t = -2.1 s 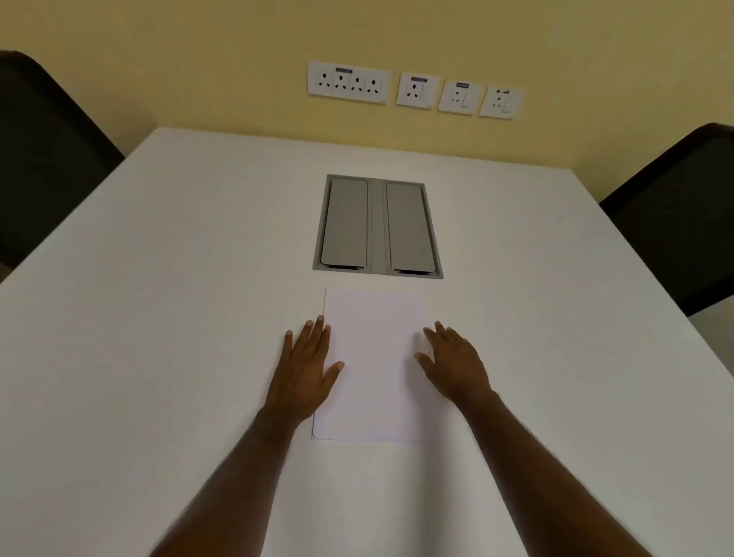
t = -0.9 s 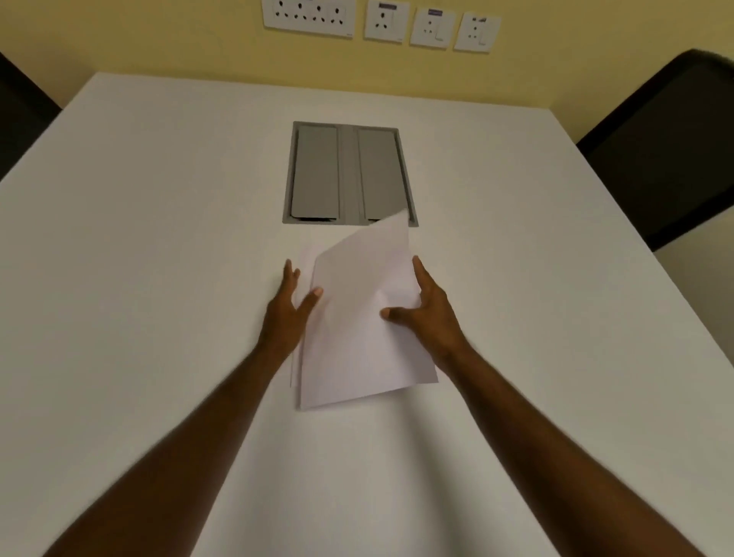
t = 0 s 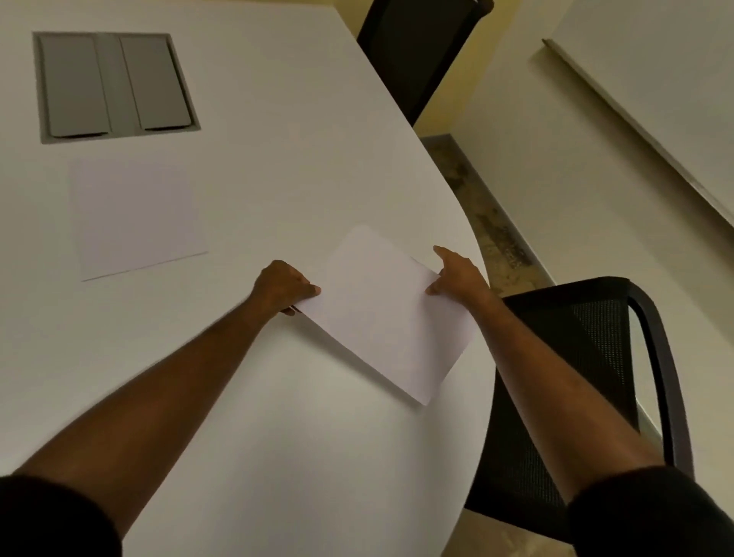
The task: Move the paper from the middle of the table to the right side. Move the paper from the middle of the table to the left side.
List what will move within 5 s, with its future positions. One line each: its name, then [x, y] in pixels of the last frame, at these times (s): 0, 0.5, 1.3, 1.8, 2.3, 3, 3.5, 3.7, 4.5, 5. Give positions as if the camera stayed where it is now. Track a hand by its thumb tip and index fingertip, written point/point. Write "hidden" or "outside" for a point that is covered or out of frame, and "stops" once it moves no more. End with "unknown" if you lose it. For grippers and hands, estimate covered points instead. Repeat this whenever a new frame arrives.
white paper sheet: [388, 312] [390, 329] [412, 350] stops
white paper sheet: [135, 215] [135, 215] [135, 215] [135, 215] [135, 215] [61, 215] outside outside outside outside
left hand: [319, 291]/[306, 298] [336, 309]/[324, 313] [182, 245]/[165, 222] [99, 222]/[65, 194] [105, 218]/[78, 194] [36, 199]/outside outside outside outside outside
right hand: [425, 293]/[436, 249] [435, 309]/[443, 270] [367, 244]/[373, 219] [193, 177]/[188, 152] [153, 175]/[168, 152] [56, 179]/[76, 119] outside/[27, 222] outside/[34, 306] outside/[5, 372] outside

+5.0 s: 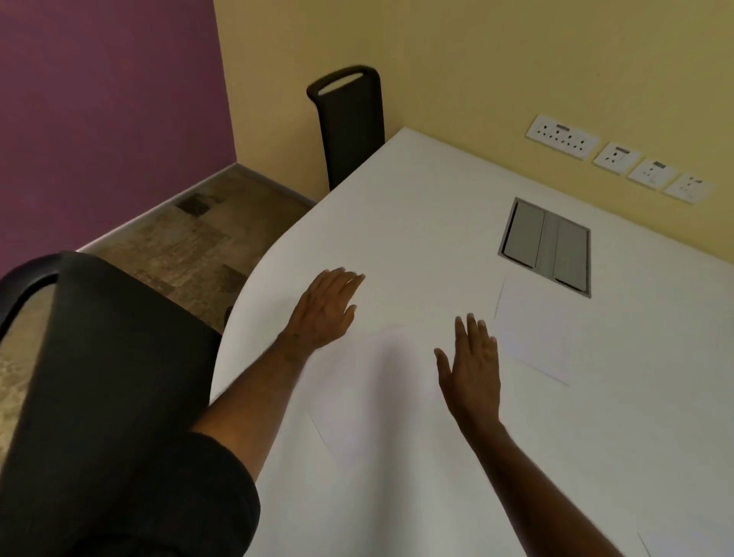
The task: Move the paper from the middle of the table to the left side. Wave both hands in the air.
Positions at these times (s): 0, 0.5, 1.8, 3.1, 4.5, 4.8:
left hand: [350, 304]/[356, 277] [308, 190]/[289, 75] unknown
right hand: [441, 350]/[463, 321] [423, 207]/[461, 139] unknown

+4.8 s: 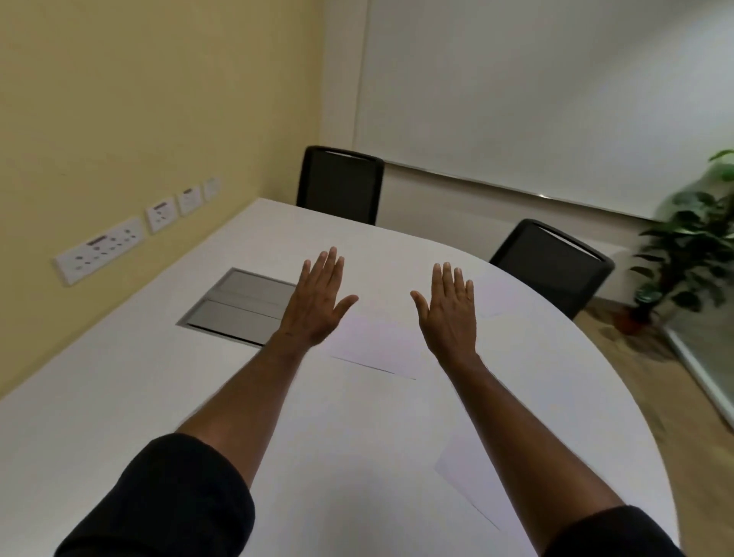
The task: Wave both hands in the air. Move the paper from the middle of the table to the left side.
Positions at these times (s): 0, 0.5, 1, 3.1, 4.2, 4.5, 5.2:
white paper sheet: [378, 345] [378, 345] [378, 345] [120, 419] [158, 458] [158, 458] hidden
left hand: [354, 294]/[339, 261] [358, 300]/[347, 281] [352, 331]/[342, 320] [101, 421]/[88, 413] [153, 487]/[130, 469] [181, 393]/[156, 371] [498, 316]/[493, 273]
right hand: [417, 292]/[441, 266] [409, 304]/[420, 290] [403, 334]/[417, 325] [126, 382]/[123, 358] [231, 384]/[234, 367] [246, 356]/[255, 339] [566, 336]/[608, 311]

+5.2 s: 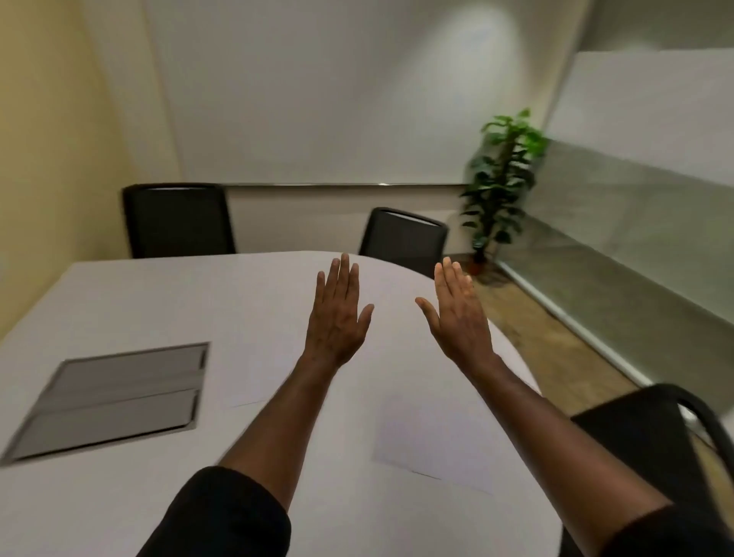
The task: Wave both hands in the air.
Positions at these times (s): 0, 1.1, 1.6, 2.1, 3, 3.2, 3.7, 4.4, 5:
left hand: [368, 304]/[351, 268] outside [693, 232]/[682, 208] [644, 193]/[632, 174] [493, 154]/[487, 138] [467, 148]/[461, 133] [409, 135]/[400, 122] [303, 132]/[293, 119] [218, 139]/[206, 126]
right hand: [421, 299]/[442, 269] outside outside [666, 195]/[672, 176] [514, 146]/[516, 133] [484, 141]/[486, 130] [419, 130]/[418, 120] [316, 119]/[307, 109] [218, 125]/[204, 114]

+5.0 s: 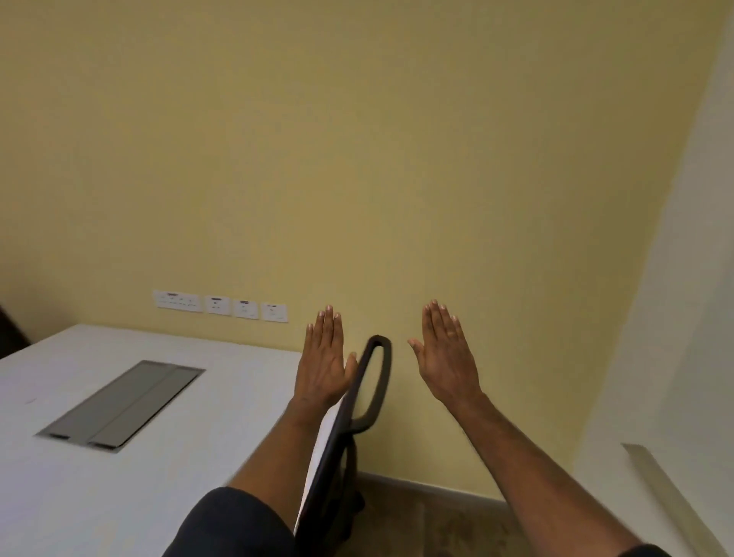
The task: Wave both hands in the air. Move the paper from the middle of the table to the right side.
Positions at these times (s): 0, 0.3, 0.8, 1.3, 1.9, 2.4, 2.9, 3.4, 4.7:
white paper sheet: hidden outside outside outside outside outside outside outside [233, 410]
left hand: [349, 351]/[331, 314] [273, 333]/[252, 306] [50, 396]/[0, 378] outside outside outside outside outside [201, 426]/[200, 434]
right hand: [410, 338]/[427, 307] [330, 311]/[339, 284] [148, 339]/[149, 312] [44, 385]/[44, 362] [26, 462]/[34, 442] [13, 495]/[28, 478] outside outside [228, 391]/[235, 385]

